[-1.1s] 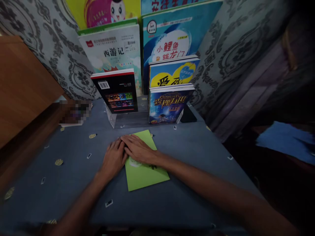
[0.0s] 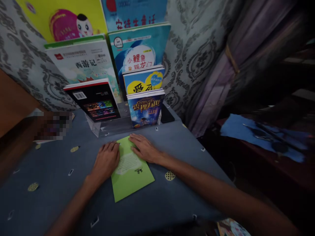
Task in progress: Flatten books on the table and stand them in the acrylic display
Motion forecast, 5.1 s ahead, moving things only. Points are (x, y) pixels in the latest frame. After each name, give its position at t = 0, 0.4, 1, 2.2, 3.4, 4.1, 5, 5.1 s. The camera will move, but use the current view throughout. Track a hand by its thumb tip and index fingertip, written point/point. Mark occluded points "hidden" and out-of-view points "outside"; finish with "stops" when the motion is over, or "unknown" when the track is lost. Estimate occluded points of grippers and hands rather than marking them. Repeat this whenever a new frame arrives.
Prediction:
light green paperback with illustrated cover: (129, 167) (129, 167) (129, 165) (128, 162) (124, 157) (122, 160) stops
left hand: (118, 150)/(120, 146) (130, 144)/(135, 139) (130, 147)/(139, 143) (149, 182)/(150, 164) (149, 162)/(147, 153) (140, 154)/(139, 146) (122, 141)/(122, 134) (123, 141)/(123, 134)
right hand: (132, 148)/(128, 139) (136, 144)/(128, 135) (139, 140)/(130, 135) (138, 141)/(129, 136) (135, 141)/(126, 140) (133, 140)/(127, 139) (140, 178)/(125, 152) (140, 177)/(125, 151)

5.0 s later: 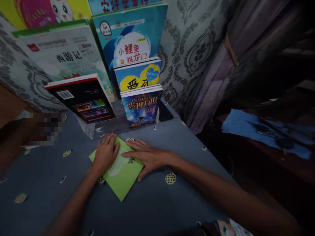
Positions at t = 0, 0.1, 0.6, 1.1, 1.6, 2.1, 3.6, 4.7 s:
left hand: (118, 143)/(118, 135) (118, 143)/(118, 135) (118, 142)/(118, 135) (123, 150)/(126, 143) (122, 152)/(127, 145) (123, 154)/(131, 149) (134, 166)/(146, 162) (94, 167)/(98, 157)
right hand: (138, 184)/(121, 156) (138, 183)/(121, 155) (136, 180)/(121, 153) (137, 181)/(122, 152) (133, 157)/(124, 141) (139, 148)/(127, 138) (142, 153)/(131, 147) (134, 163)/(129, 162)

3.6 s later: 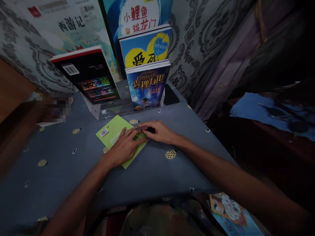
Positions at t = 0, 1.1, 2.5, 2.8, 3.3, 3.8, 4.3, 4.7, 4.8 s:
left hand: (137, 143)/(148, 140) (101, 142)/(105, 135) (123, 174)/(129, 165) (123, 175)/(129, 165) (131, 156)/(135, 148) (118, 133)/(121, 126) (114, 133)/(116, 126) (108, 137)/(115, 129) (105, 140)/(115, 132)
right hand: (145, 131)/(135, 126) (137, 140)/(133, 139) (139, 169)/(132, 156) (147, 159)/(138, 147) (148, 159)/(139, 148) (148, 158)/(139, 148) (128, 138)/(123, 134) (118, 124)/(113, 119) (118, 125)/(113, 120)

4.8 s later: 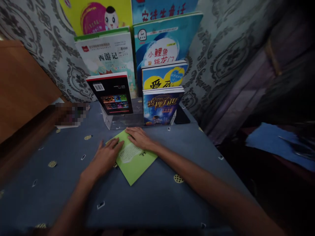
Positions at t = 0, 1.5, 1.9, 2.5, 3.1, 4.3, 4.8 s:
light green paperback with illustrated cover: (131, 153) (146, 168) (139, 142) (130, 158) (133, 158) (132, 156) (130, 153)
left hand: (113, 151)/(124, 143) (128, 172)/(129, 168) (116, 142)/(114, 153) (120, 143)/(118, 149) (122, 141)/(125, 139) (124, 142)/(127, 136) (120, 139)/(123, 134)
right hand: (128, 137)/(124, 132) (134, 158)/(128, 153) (154, 142)/(136, 149) (141, 147)/(140, 140) (147, 140)/(142, 134) (147, 144)/(142, 137) (142, 139)/(135, 134)

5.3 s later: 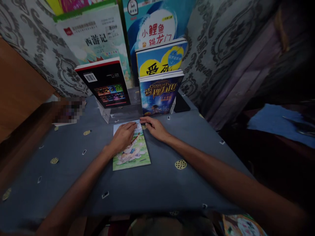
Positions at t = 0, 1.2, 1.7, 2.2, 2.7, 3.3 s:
left hand: (133, 131)/(137, 126) (135, 143)/(146, 143) (136, 152)/(146, 152) (133, 159)/(145, 156) (124, 161)/(124, 144) (121, 170)/(127, 160)
right hand: (146, 124)/(138, 119) (143, 128)/(137, 124) (139, 135)/(135, 127) (139, 144)/(135, 133) (139, 158)/(134, 139) (143, 162)/(134, 140)

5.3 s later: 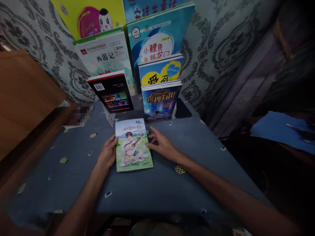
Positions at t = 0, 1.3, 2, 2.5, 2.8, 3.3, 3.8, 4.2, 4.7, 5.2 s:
light green paperback with illustrated cover: (133, 144) (119, 130) (109, 128) (107, 119) (103, 96) (108, 92) (113, 90) (115, 91) (115, 91) (112, 90)
left hand: (120, 137)/(119, 134) (109, 135)/(109, 129) (105, 126)/(105, 128) (101, 117)/(103, 119) (94, 97)/(94, 94) (97, 97)/(97, 93) (101, 98)/(100, 97) (102, 98)/(102, 97) (103, 97)/(99, 92) (102, 98)/(100, 97)
right hand: (145, 144)/(146, 127) (136, 133)/(133, 134) (127, 126)/(122, 122) (125, 118)/(120, 113) (121, 95)/(117, 89) (122, 92)/(118, 88) (123, 95)/(122, 86) (125, 97)/(123, 87) (127, 98)/(124, 83) (125, 98)/(123, 78)

